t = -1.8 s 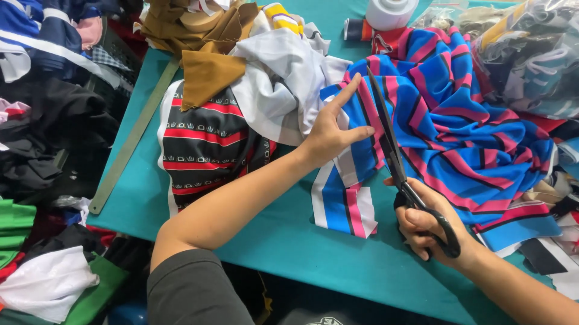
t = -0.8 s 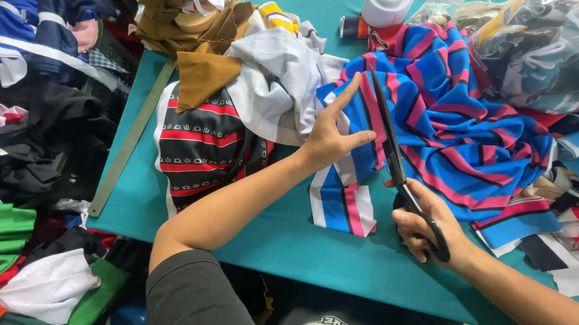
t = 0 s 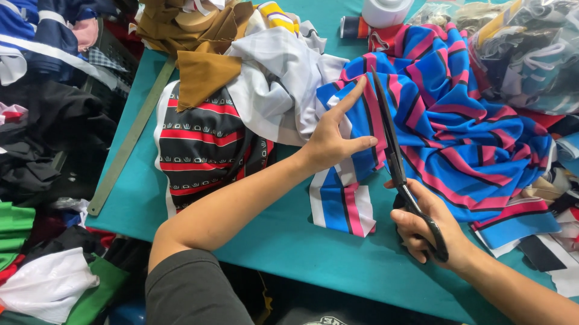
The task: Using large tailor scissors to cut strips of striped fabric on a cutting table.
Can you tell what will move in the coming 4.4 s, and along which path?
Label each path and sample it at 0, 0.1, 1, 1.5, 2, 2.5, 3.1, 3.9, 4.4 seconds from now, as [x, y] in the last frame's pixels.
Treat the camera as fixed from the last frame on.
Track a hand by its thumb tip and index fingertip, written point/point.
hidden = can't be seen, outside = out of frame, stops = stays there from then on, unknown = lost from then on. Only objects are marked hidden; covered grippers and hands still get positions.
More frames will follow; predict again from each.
large black tailor scissors: [397, 172] [397, 172] [397, 174] [398, 174] [398, 174] [482, 175] [421, 110] [420, 114] [441, 154]
blue and pink striped fabric: [441, 133] [442, 132] [441, 132] [441, 133] [440, 133] [430, 129] stops
left hand: [378, 139]/[365, 78] [378, 143]/[368, 81] [376, 144]/[365, 81] [376, 147]/[365, 81] [376, 148]/[366, 83] [355, 110]/[350, 73] [352, 114]/[365, 89] [361, 116]/[370, 110] [364, 123]/[376, 115]
right hand: [392, 213]/[383, 189] [391, 213]/[383, 188] [389, 213]/[385, 190] [390, 213]/[385, 192] [388, 214]/[386, 193] [487, 237]/[481, 181] [408, 163]/[434, 114] [431, 154]/[440, 116] [468, 205]/[442, 152]

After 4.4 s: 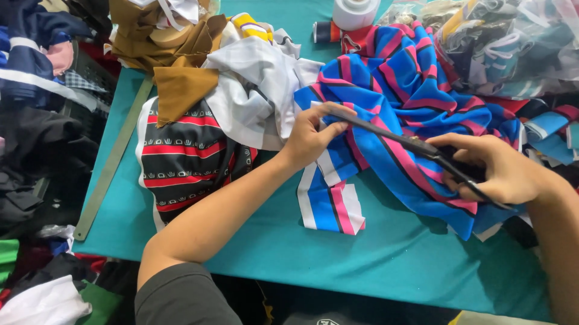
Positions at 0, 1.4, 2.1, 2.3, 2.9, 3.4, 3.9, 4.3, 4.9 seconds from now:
large black tailor scissors: [422, 147] [449, 96] [459, 88] [419, 110] [421, 104] [424, 99] [425, 99] [433, 94] [442, 92]
blue and pink striped fabric: [412, 125] [411, 136] [413, 135] [407, 136] stops
left hand: [344, 124]/[355, 115] [362, 143]/[373, 134] [362, 157]/[384, 135] [352, 160]/[375, 120] [341, 113]/[317, 78] [338, 104]/[317, 72] [332, 109]/[333, 77] [340, 126]/[330, 133] [322, 133]/[327, 141]
right hand: [452, 195]/[423, 146] [425, 154]/[449, 100] [428, 138]/[469, 88] [406, 167]/[427, 111] [410, 155]/[436, 106] [409, 152]/[439, 104] [410, 151]/[440, 104] [412, 146]/[450, 100] [416, 146]/[457, 98]

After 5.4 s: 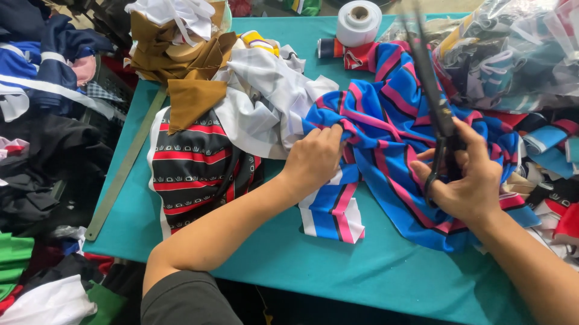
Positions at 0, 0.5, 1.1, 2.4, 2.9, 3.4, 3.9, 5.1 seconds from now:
large black tailor scissors: [441, 113] [422, 116] [437, 109] [432, 112] [450, 112] [397, 167] [433, 168] [412, 213]
left hand: [339, 140]/[337, 129] [371, 162]/[349, 99] [360, 152]/[373, 146] [368, 159]/[378, 156] [359, 150]/[371, 146] [338, 123]/[348, 112] [338, 129]/[340, 98] [348, 135]/[343, 99]
right hand: [414, 167]/[453, 119] [417, 164]/[440, 121] [422, 159]/[450, 115] [421, 160]/[447, 116] [424, 173]/[449, 121] [437, 214]/[392, 164] [523, 190]/[438, 167] [483, 246]/[411, 216]

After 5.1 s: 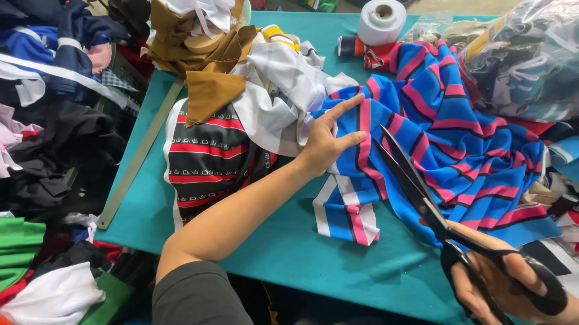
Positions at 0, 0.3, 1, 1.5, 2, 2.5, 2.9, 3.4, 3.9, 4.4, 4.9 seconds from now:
large black tailor scissors: [432, 215] [425, 219] [413, 210] [403, 197] [392, 176] [384, 175] [380, 182] [385, 180] stops
left hand: [367, 133]/[364, 96] [364, 131]/[357, 91] [365, 132]/[361, 94] [364, 129]/[353, 89] [366, 135]/[353, 90] [357, 115]/[358, 92] [357, 128]/[354, 91] [366, 137]/[357, 83] [370, 141]/[356, 83] stops
right hand: [508, 252]/[428, 218] [497, 250]/[430, 235] [474, 255]/[410, 209] [437, 253]/[392, 202] [403, 213]/[385, 195] [395, 215]/[377, 185] [395, 225]/[372, 186] [400, 226]/[376, 181] [395, 226]/[376, 184] [380, 225]/[376, 185] [384, 225]/[377, 186]

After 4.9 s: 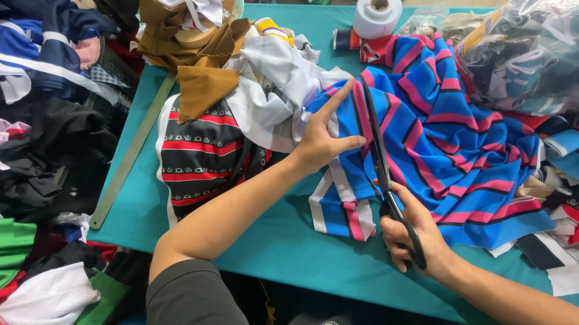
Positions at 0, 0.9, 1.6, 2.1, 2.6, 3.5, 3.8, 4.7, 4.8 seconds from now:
left hand: [366, 139]/[353, 81] [361, 134]/[356, 78] [363, 128]/[345, 74] [364, 131]/[349, 77] [366, 134]/[350, 78] [372, 142]/[356, 83] [372, 142]/[356, 84] [377, 149]/[362, 88] [377, 150]/[362, 87]

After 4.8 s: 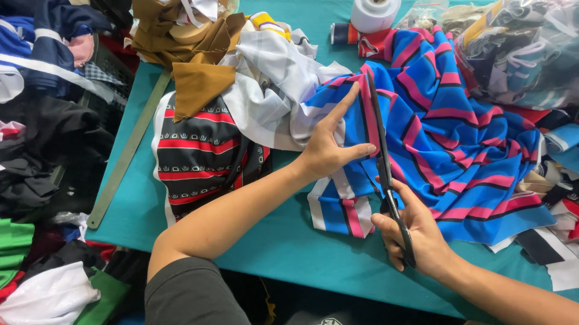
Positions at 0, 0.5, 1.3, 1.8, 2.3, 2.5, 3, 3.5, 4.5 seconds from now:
large black tailor scissors: [385, 174] [384, 173] [479, 192] [513, 134] [423, 124] [452, 119] outside [495, 98] [435, 107]
blue and pink striped fabric: [432, 136] [431, 136] [426, 137] [429, 142] [425, 139] [434, 141] [448, 144] [445, 148] [442, 144]
left hand: [376, 147]/[359, 83] [376, 149]/[361, 86] [338, 110]/[346, 88] [351, 122]/[363, 112] [347, 121]/[359, 111] [344, 120]/[357, 111] [367, 165]/[395, 138] [372, 164]/[398, 147] [378, 149]/[394, 124]
right hand: [373, 218]/[375, 176] [371, 217]/[372, 177] [483, 259]/[506, 184] [470, 187]/[510, 132] [434, 161]/[443, 125] [469, 164]/[471, 117] [560, 134]/[576, 80] [470, 140]/[511, 95] [437, 151]/[458, 113]

